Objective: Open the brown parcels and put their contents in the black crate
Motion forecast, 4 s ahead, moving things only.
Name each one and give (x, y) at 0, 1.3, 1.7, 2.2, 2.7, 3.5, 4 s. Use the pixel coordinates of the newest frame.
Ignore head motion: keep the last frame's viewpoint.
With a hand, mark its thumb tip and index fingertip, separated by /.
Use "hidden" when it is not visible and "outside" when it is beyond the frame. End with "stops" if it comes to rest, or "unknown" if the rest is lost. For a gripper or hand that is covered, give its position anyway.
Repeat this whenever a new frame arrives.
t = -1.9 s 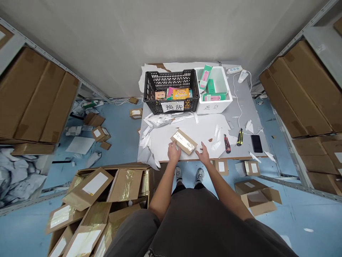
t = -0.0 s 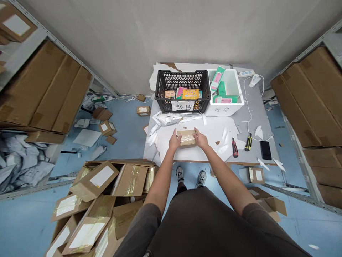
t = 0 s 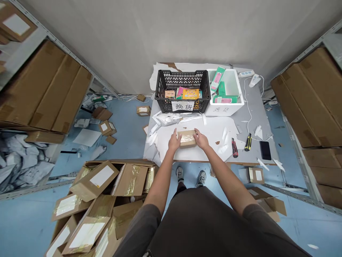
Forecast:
left hand: (181, 135)/(175, 129) (187, 156)/(185, 145) (184, 136)/(181, 133) (186, 148)/(183, 137) (183, 139)/(179, 132) (186, 149)/(179, 144) (189, 158)/(185, 150)
right hand: (194, 135)/(195, 129) (196, 155)/(194, 146) (194, 135)/(195, 132) (196, 147)/(195, 137) (196, 138)/(194, 131) (194, 151)/(195, 142) unknown

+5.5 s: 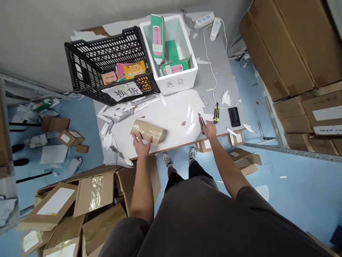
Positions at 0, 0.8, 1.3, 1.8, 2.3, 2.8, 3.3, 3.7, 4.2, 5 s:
yellow and black utility knife: (216, 113) (210, 108) (179, 107) (156, 120) (140, 129) (141, 128) (154, 139) (158, 144) (169, 139) (169, 137)
left hand: (151, 138)/(138, 132) (148, 141)/(137, 133) (144, 144)/(136, 131) (142, 138)/(133, 124) (142, 138)/(134, 124) (143, 137)/(136, 124) (144, 136)/(136, 123) (144, 135)/(136, 123) (145, 143)/(151, 137) (155, 143)/(155, 136)
right hand: (204, 126)/(206, 121) (206, 115)/(210, 113) (178, 111)/(180, 113) unknown

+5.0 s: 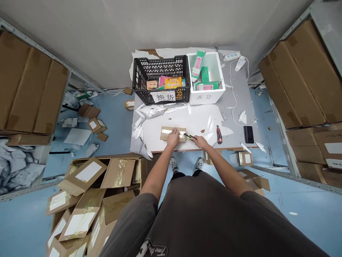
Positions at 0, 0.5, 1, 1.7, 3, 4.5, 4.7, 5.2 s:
small taped brown cardboard parcel: (173, 134) (173, 134) (173, 134) (173, 136) (173, 136) (166, 132) stops
yellow and black utility knife: (192, 138) (191, 138) (195, 139) (193, 140) (196, 134) (181, 125) (183, 121) (185, 132)
left hand: (178, 140)/(180, 134) (178, 141)/(180, 134) (178, 136)/(180, 130) (180, 136)/(180, 131) (180, 136)/(180, 132) (169, 140)/(173, 134) (171, 138)/(172, 131) (174, 138)/(173, 129)
right hand: (191, 138)/(194, 142) (190, 138)/(193, 142) (195, 139)/(198, 144) (192, 141)/(193, 139) (194, 136)/(197, 136) (176, 131)/(181, 129) (179, 125)/(182, 127) (185, 133)/(186, 134)

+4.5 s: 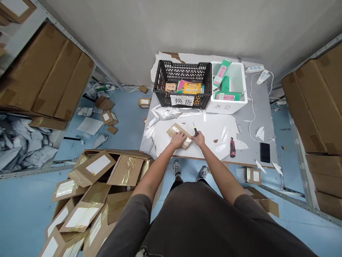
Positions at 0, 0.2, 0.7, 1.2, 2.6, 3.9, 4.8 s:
yellow and black utility knife: (196, 131) (198, 127) (198, 139) (198, 138) (198, 139) (199, 138) (196, 138)
left hand: (181, 144)/(186, 138) (183, 142)/(186, 136) (186, 143)/(186, 134) (187, 144)/(187, 133) (186, 137)/(188, 133) (186, 136)/(187, 133) (173, 147)/(176, 133)
right hand: (190, 136)/(195, 135) (194, 131)/(196, 133) (199, 140)/(199, 141) (197, 141)/(200, 142) (198, 141)/(198, 139) (199, 139)/(198, 136) unknown

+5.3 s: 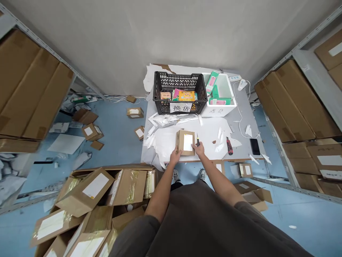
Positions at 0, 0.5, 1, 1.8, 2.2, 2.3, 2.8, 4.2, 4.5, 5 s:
small taped brown cardboard parcel: (185, 142) (180, 141) (175, 141) (179, 141) stops
yellow and black utility knife: (198, 141) (195, 141) (186, 142) (178, 135) (184, 141) (185, 142) (192, 150) (197, 143) (198, 145) (204, 147)
left hand: (181, 150)/(178, 146) (174, 148)/(177, 148) (170, 146)/(167, 135) (178, 147)/(173, 135) (178, 147)/(173, 135) (178, 147)/(173, 135) (178, 147)/(173, 136) (186, 150)/(187, 141) (187, 150)/(186, 140) (186, 142)/(187, 138)
right hand: (192, 144)/(197, 145) (189, 144)/(192, 145) (183, 140)/(184, 142) (176, 139)/(177, 135) (179, 145)/(180, 139) (184, 147)/(184, 142) (194, 154)/(192, 152) (197, 143)/(199, 147) (198, 144)/(199, 150) (202, 145)/(202, 150)

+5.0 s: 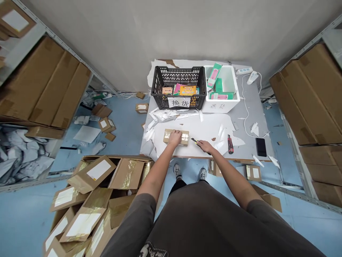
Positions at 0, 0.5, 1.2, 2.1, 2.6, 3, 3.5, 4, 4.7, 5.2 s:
yellow and black utility knife: (199, 143) (195, 141) (195, 136) (188, 142) (181, 129) (187, 134) (187, 127) (189, 138) (194, 144) (198, 145)
left hand: (181, 137)/(183, 133) (181, 139)/(183, 134) (182, 138)/(183, 135) (176, 137)/(177, 131) (173, 146)/(170, 141) (173, 145)/(178, 143) (181, 146)/(180, 139) (181, 146)/(179, 138) (182, 146)/(179, 133) (183, 142)/(181, 134)
right hand: (197, 141)/(198, 147) (194, 142)/(194, 141) (194, 139)/(195, 137) (185, 142)/(188, 143) (177, 131)/(180, 131) (182, 139)/(187, 137) (183, 130)/(188, 131) (189, 139)/(191, 141) (186, 140)/(191, 143) (191, 141)/(196, 145)

